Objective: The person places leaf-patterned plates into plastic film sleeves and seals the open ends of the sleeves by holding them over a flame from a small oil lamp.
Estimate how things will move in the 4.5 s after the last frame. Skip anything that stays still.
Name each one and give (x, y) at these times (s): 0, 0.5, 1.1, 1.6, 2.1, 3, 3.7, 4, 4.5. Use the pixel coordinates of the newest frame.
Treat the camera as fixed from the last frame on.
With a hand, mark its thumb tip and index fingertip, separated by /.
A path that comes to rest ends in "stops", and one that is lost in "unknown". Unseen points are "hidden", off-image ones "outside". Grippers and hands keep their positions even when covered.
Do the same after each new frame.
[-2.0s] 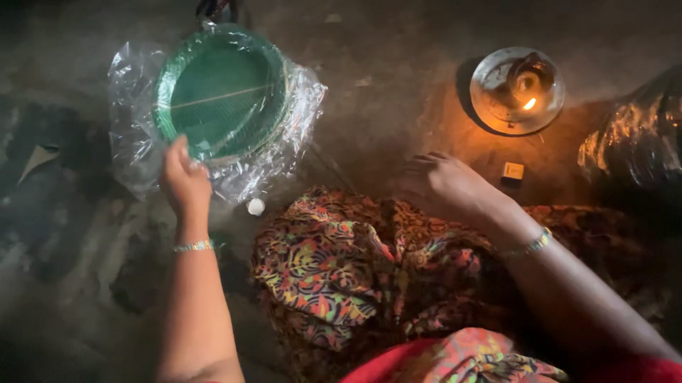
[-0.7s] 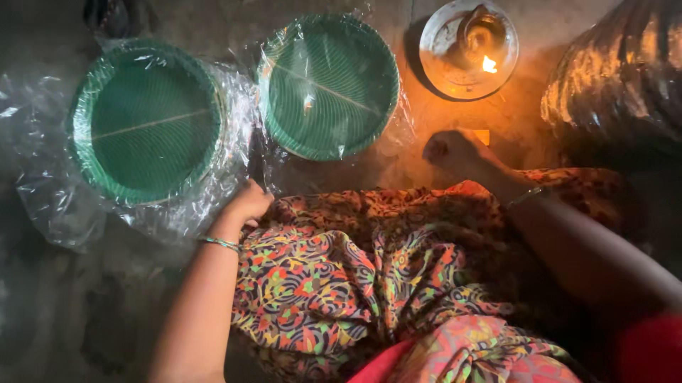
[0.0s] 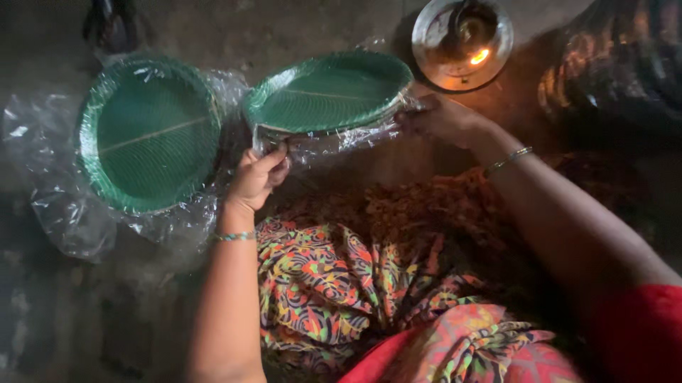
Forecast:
film-wrapped pack of green leaf plates: (328, 96) (372, 173) (378, 122) (392, 118) (389, 136) (368, 130) (346, 121) (337, 98) (340, 107)
left hand: (285, 152)/(288, 154) (180, 72)/(182, 69) (309, 66)/(310, 62) (354, 34)/(352, 34) (339, 63)/(333, 64) (329, 128)/(304, 114) (316, 151)/(281, 115) (310, 158)/(292, 122) (294, 165)/(290, 168)
right hand: (403, 123)/(399, 127) (433, 39)/(421, 35) (433, 77)/(438, 74) (461, 74)/(470, 70) (385, 86)/(385, 73) (443, 84)/(442, 87) (433, 100)/(431, 79) (402, 123)/(401, 126) (412, 152)/(417, 151)

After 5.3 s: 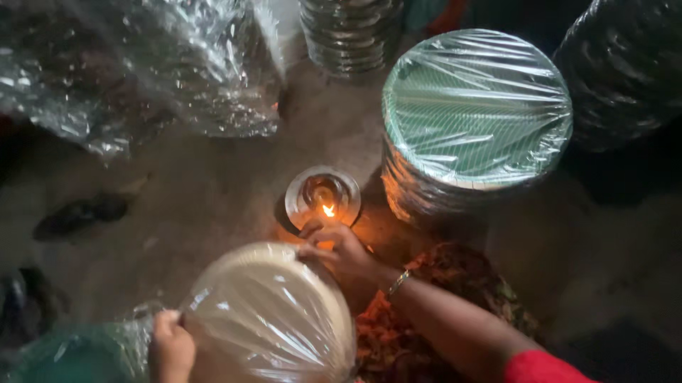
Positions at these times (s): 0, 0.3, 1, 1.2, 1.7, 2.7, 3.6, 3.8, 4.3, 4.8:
film-wrapped pack of green leaf plates: (269, 319) (299, 278) (296, 300) (305, 298) (314, 291) (276, 278) (408, 144) stops
film-wrapped pack of green leaf plates: (69, 360) (69, 360) (69, 360) (69, 360) (69, 360) (69, 360) (69, 360) (69, 360) outside outside
left hand: (184, 311)/(183, 302) (233, 272)/(233, 267) (215, 271)/(217, 271) (249, 275)/(253, 274) (252, 267)/(257, 264) (263, 306)/(210, 294) (240, 307)/(190, 287) outside outside outside
right hand: (309, 252)/(308, 251) (348, 229)/(354, 226) (333, 260)/(329, 247) (314, 263)/(304, 257) (321, 249)/(319, 242) (374, 297)/(358, 261) (462, 192)/(454, 173) (365, 281)/(341, 272) (239, 336)/(218, 315) (253, 267)/(243, 261)

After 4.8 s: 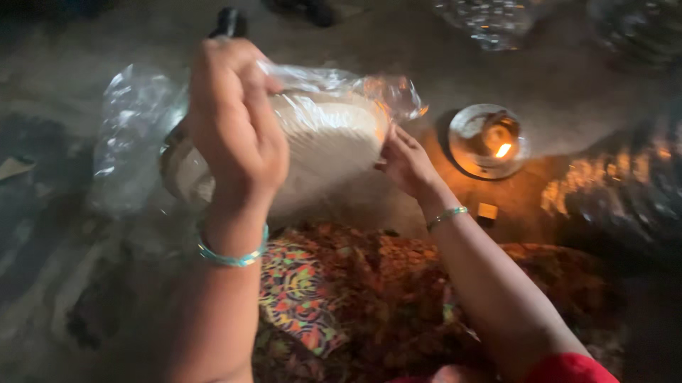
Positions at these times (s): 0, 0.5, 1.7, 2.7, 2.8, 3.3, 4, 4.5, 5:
film-wrapped pack of green leaf plates: (293, 149) (380, 109) (417, 214) (412, 188) (416, 193) (430, 180) (479, 189) (431, 184) (416, 186)
left hand: (243, 67)/(251, 65) (272, 142)/(278, 146) (295, 165)/(301, 159) (381, 130)/(382, 122) (394, 127)/(394, 120) (375, 120)/(379, 115) (323, 127)/(340, 132) (360, 189)/(351, 179) (357, 170)/(341, 158)
right hand: (390, 134)/(381, 125) (443, 152)/(446, 151) (544, 212)/(535, 208) (473, 172)/(474, 171) (480, 176)/(490, 178) (443, 184)/(450, 171) (393, 161)/(396, 152) (499, 167)/(501, 173) (483, 168)/(483, 173)

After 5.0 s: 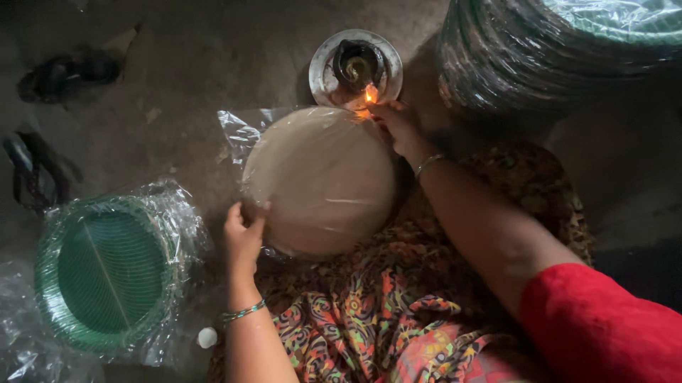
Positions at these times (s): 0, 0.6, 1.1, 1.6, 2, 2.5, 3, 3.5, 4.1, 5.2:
film-wrapped pack of green leaf plates: (319, 181) (266, 203) (276, 173) (304, 223) (229, 131) (320, 171) (308, 189) (324, 201) (329, 164) outside
left hand: (265, 204)/(247, 200) (251, 252)/(195, 243) (257, 238)/(225, 224) (196, 281)/(193, 282) (167, 203)/(162, 197) (245, 152)/(244, 151) (223, 157)/(225, 158) (289, 151)/(290, 149) (275, 182)/(259, 177) (384, 109)/(361, 48)
right hand: (369, 106)/(373, 109) (340, 165)/(321, 117) (358, 169)/(352, 163) (377, 153)/(380, 151) (340, 113)/(338, 122) (369, 110)/(365, 104) (355, 139)/(350, 122) (311, 166)/(310, 159) (378, 98)/(377, 98) (531, 48)/(560, 5)

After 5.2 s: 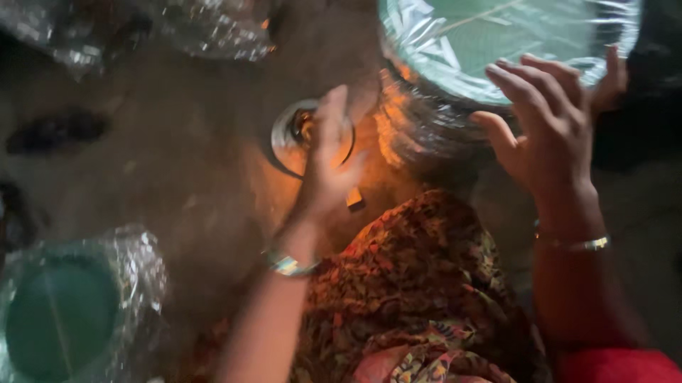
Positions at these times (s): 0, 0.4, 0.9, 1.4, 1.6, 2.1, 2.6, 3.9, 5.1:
film-wrapped pack of green leaf plates: (62, 317) (62, 317) (17, 345) outside (109, 370) (176, 213) (245, 223) (261, 228) (278, 245)
left hand: (354, 154)/(333, 102) (144, 355)/(93, 355) (99, 351)/(93, 364) outside outside (173, 290)/(155, 283) (244, 270)/(237, 279) (197, 189)/(194, 188) (146, 229)/(171, 221)
right hand: (472, 112)/(490, 81) (270, 273)/(251, 265) (246, 285)/(237, 277) (247, 258)/(228, 230) (245, 225)/(233, 211) (304, 200)/(309, 190) (310, 230)/(317, 215) (305, 180)/(311, 173) (189, 247)/(187, 232)

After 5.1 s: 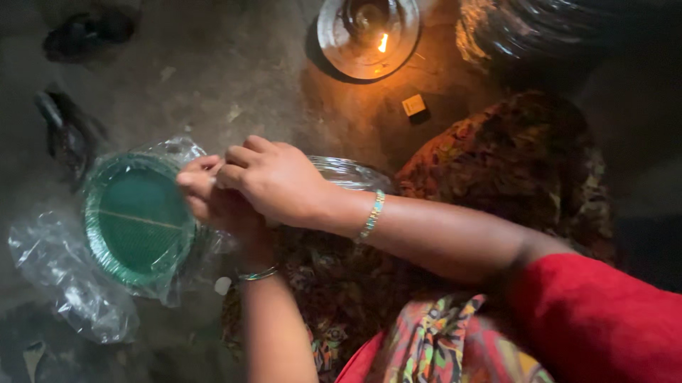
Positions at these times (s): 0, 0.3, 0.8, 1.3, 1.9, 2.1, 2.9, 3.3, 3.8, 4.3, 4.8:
film-wrapped pack of green leaf plates: (325, 183) (321, 173) (328, 145) (297, 177) (282, 141) (291, 138) (235, 50) (326, 168) (344, 133) (317, 175) (316, 165)
left hand: (188, 173)/(211, 163) (196, 184)/(228, 175) (285, 176)/(263, 169) (257, 198)/(227, 182) (266, 206)/(234, 189) (282, 216)/(270, 211) (162, 170)/(156, 167) (230, 156)/(229, 156) (262, 124)/(259, 123) (269, 149)/(271, 141) (235, 142)/(232, 129)
right hand: (233, 189)/(227, 174) (313, 110)/(309, 96) (381, 66)/(388, 74) (358, 145)/(358, 131) (359, 133)/(356, 121) (368, 136)/(368, 130) (332, 19)/(322, 25) (351, 83)/(351, 79) (387, 55)/(400, 50) (323, 135)/(309, 129) (336, 104)/(337, 95)

